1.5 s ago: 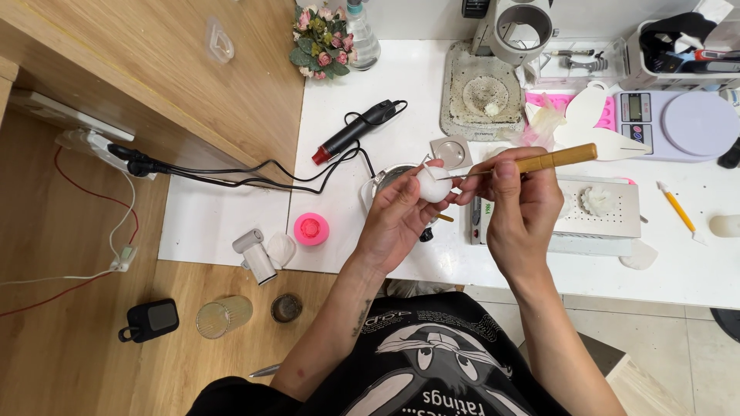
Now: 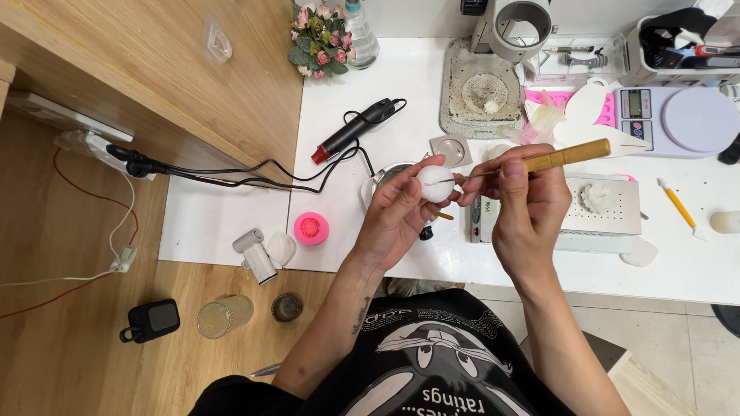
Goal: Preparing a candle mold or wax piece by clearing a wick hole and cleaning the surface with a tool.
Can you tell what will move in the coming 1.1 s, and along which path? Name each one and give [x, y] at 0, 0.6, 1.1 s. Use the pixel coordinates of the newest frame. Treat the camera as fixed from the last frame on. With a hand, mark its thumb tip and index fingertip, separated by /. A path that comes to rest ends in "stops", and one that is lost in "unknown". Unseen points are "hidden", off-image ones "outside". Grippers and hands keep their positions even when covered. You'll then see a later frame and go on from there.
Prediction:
wooden-handled needle tool: [543, 162] [536, 166] [506, 184]
right hand: [515, 162]/[500, 164] [499, 164]/[494, 167] [470, 175]/[466, 180]

